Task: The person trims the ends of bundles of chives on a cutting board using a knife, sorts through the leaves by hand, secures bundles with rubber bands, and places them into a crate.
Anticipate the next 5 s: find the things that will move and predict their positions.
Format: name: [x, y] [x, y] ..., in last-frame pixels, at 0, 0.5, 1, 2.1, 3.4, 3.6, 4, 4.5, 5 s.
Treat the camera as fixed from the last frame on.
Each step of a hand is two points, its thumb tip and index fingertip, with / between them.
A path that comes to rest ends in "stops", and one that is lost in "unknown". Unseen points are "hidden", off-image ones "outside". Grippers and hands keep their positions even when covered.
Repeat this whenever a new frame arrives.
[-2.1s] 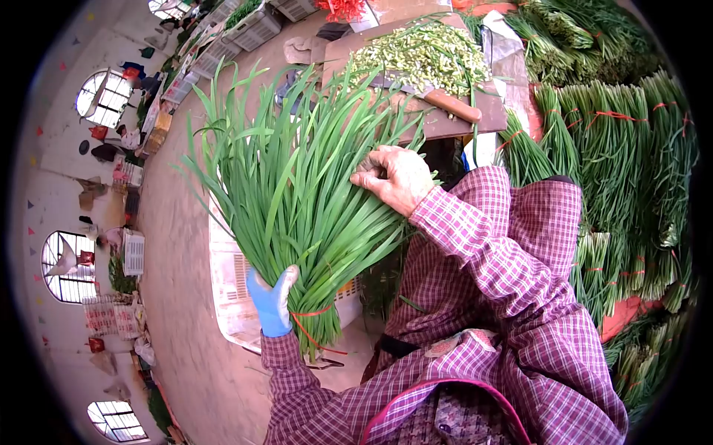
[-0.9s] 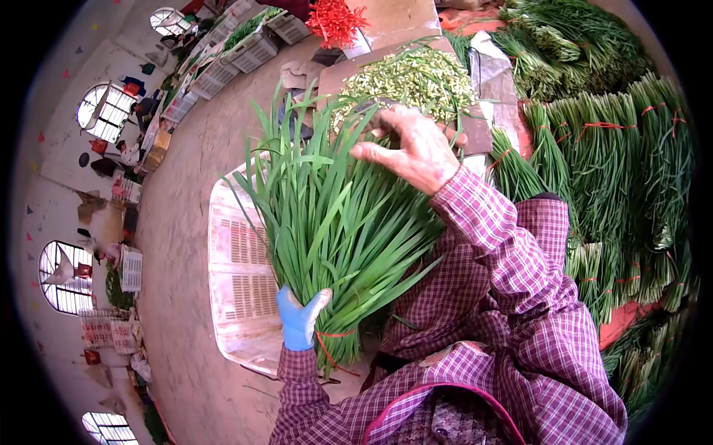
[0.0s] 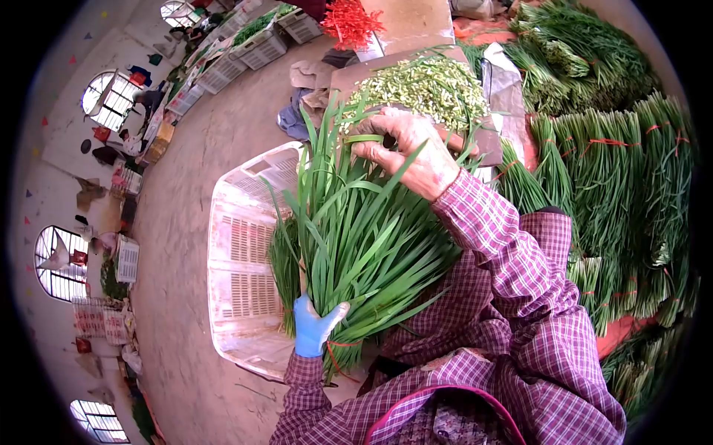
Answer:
chive bundle with red tie: [351, 250] [355, 250] [357, 250] [349, 261] [333, 244] [323, 241] [309, 238] [274, 231] [301, 183]
left hand: [344, 304]/[333, 283] [350, 306]/[338, 285] [347, 302]/[333, 285] [347, 298]/[335, 278] [326, 293]/[317, 278] [307, 290]/[298, 277] [292, 289]/[279, 273] [252, 272]/[245, 257] [302, 224]/[287, 200]
right hand: [357, 153]/[359, 139] [338, 172]/[347, 158] [408, 127]/[419, 118] [337, 220]/[334, 202] [393, 100]/[392, 98] [400, 138]/[404, 122] [364, 199]/[370, 184] [385, 236]/[392, 204] [332, 269]/[348, 219]

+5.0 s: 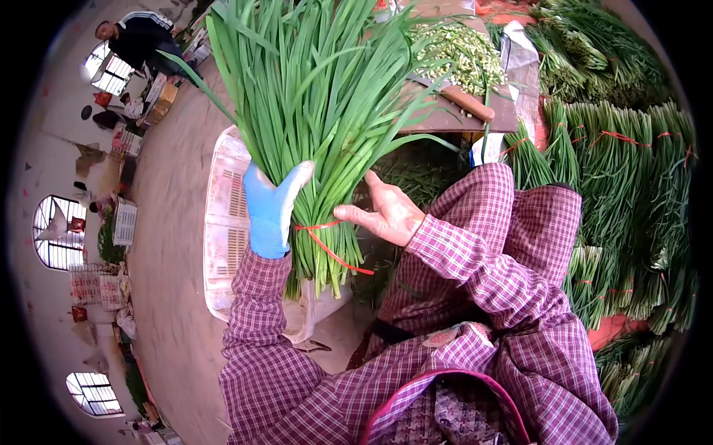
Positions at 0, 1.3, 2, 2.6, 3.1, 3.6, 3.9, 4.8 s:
chive bundle with red tie: [312, 122] [305, 133] [304, 136] [299, 140] [282, 147] [348, 127] [324, 134] [260, 166]
left hand: [309, 165]/[294, 140] [301, 180]/[278, 157] [299, 183]/[278, 161] [297, 187]/[276, 164] [276, 181]/[257, 161] [292, 163]/[272, 125] [275, 206]/[309, 168] [232, 172]/[256, 151]
right hand: [338, 216]/[357, 168] [348, 162]/[369, 150] [353, 165]/[367, 150] [351, 172]/[357, 155] [414, 154]/[419, 146] [365, 152]/[360, 142] [340, 126]/[323, 137] [390, 168]/[397, 153]

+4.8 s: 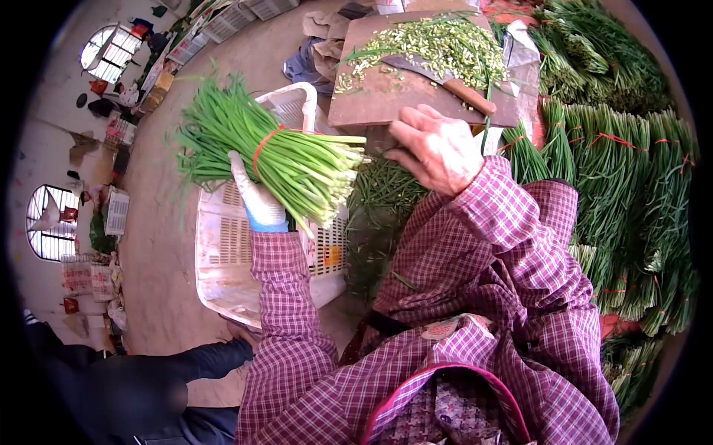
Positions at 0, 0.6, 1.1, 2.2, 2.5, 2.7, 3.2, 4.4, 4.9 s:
chive bundle with red tie: [258, 150] [266, 146] [272, 142] [272, 144] [247, 153] [246, 152] [254, 145] [237, 143] [233, 144]
left hand: [229, 155]/[255, 135] [229, 148]/[251, 125] [242, 136]/[265, 120] [239, 142]/[262, 121] [206, 155]/[227, 131] [204, 151]/[226, 127] [213, 146]/[234, 124] [214, 143]/[237, 118] [218, 144]/[240, 118]
right hand: [394, 154]/[403, 139] [347, 191]/[325, 160] [402, 201]/[387, 176] [390, 138]/[404, 134] [493, 155]/[499, 149] [449, 149]/[465, 144] [402, 72]/[381, 79] [349, 171]/[365, 155] [345, 162]/[363, 154]

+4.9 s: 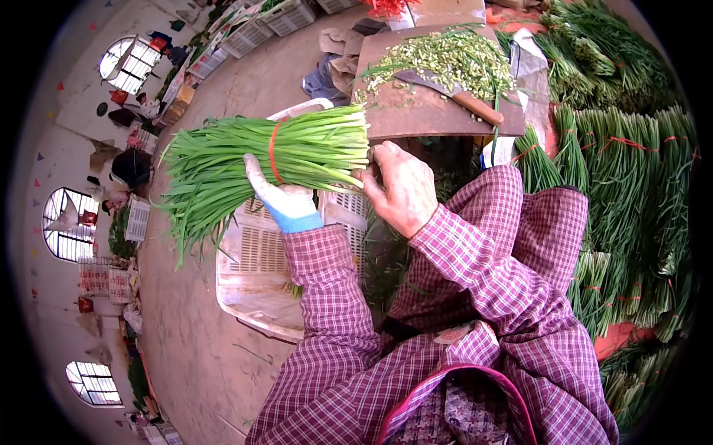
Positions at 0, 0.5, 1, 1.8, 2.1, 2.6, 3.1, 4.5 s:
chive bundle with red tie: [256, 156] [248, 159] [244, 160] [215, 178] [241, 163] [275, 156] [271, 145] [367, 152]
left hand: [243, 155]/[263, 132] [242, 154]/[255, 134] [247, 155]/[256, 138] [196, 180]/[214, 159] [226, 168]/[245, 141] [233, 163]/[251, 138] [287, 171]/[298, 157] [227, 187]/[248, 181]
right hand: [359, 173]/[376, 165] [373, 180]/[384, 168] [360, 174]/[372, 166] [525, 153]/[526, 144] [336, 163]/[310, 147] [345, 202]/[321, 179] [365, 167]/[372, 138] [373, 215]/[388, 183]

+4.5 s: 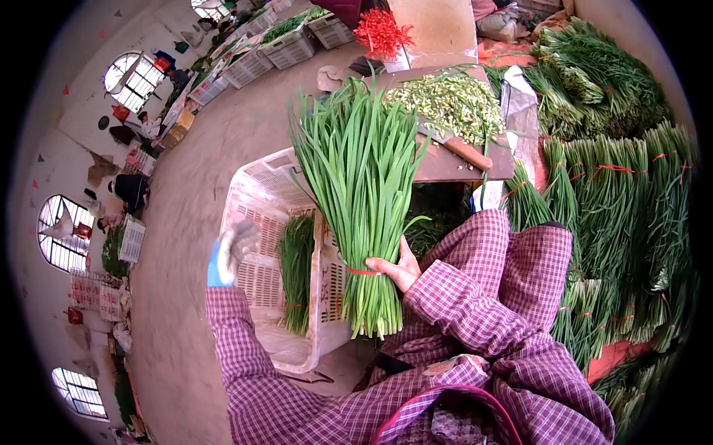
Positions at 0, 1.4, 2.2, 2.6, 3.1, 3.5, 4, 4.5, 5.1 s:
chive bundle with red tie: [362, 200] [360, 253] [362, 258] [362, 263] [368, 258] [334, 253] [206, 243] [265, 261] [291, 276]
left hand: [229, 228]/[247, 222] [334, 301]/[338, 278] [339, 304]/[344, 284] [339, 306]/[344, 288] [353, 306]/[349, 280] [311, 296]/[312, 280] [206, 256]/[203, 251] [269, 286]/[254, 284] [284, 286]/[277, 299]
right hand: [367, 261]/[381, 229] [447, 205]/[451, 202] [472, 173]/[461, 189] [437, 236]/[435, 221] [448, 204]/[449, 203] [462, 196]/[467, 169] [447, 189]/[446, 179] [418, 191]/[419, 189] [401, 197]/[403, 198]

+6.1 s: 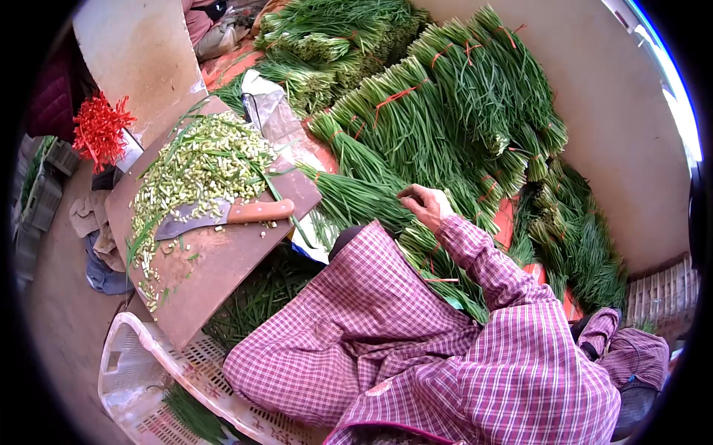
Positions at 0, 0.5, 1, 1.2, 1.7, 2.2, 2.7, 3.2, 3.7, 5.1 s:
chive bundle with red tie: [362, 161] [362, 161] [350, 154] [352, 153] [361, 124] [293, 79] [130, 344] [171, 327] stops
knife with wooden handle: [226, 214] [226, 214] [226, 214] [226, 214] [226, 214] [223, 216] [221, 219] [219, 212] [257, 209] [247, 229]
left hand: [224, 376]/[207, 383] [212, 420]/[203, 435] outside outside [163, 345]/[136, 344] [335, 86]/[220, 48] [155, 324]/[82, 277] [193, 297]/[133, 271] [159, 249]/[150, 242] [228, 278]/[168, 239]
right hand: [400, 200]/[400, 197] [358, 157]/[365, 148] [337, 161]/[353, 138] [345, 157]/[354, 139] [370, 144]/[376, 110] [323, 190]/[349, 60] [249, 221]/[249, 197] [246, 220]/[244, 199] [288, 234]/[288, 222] [291, 260]/[296, 242]

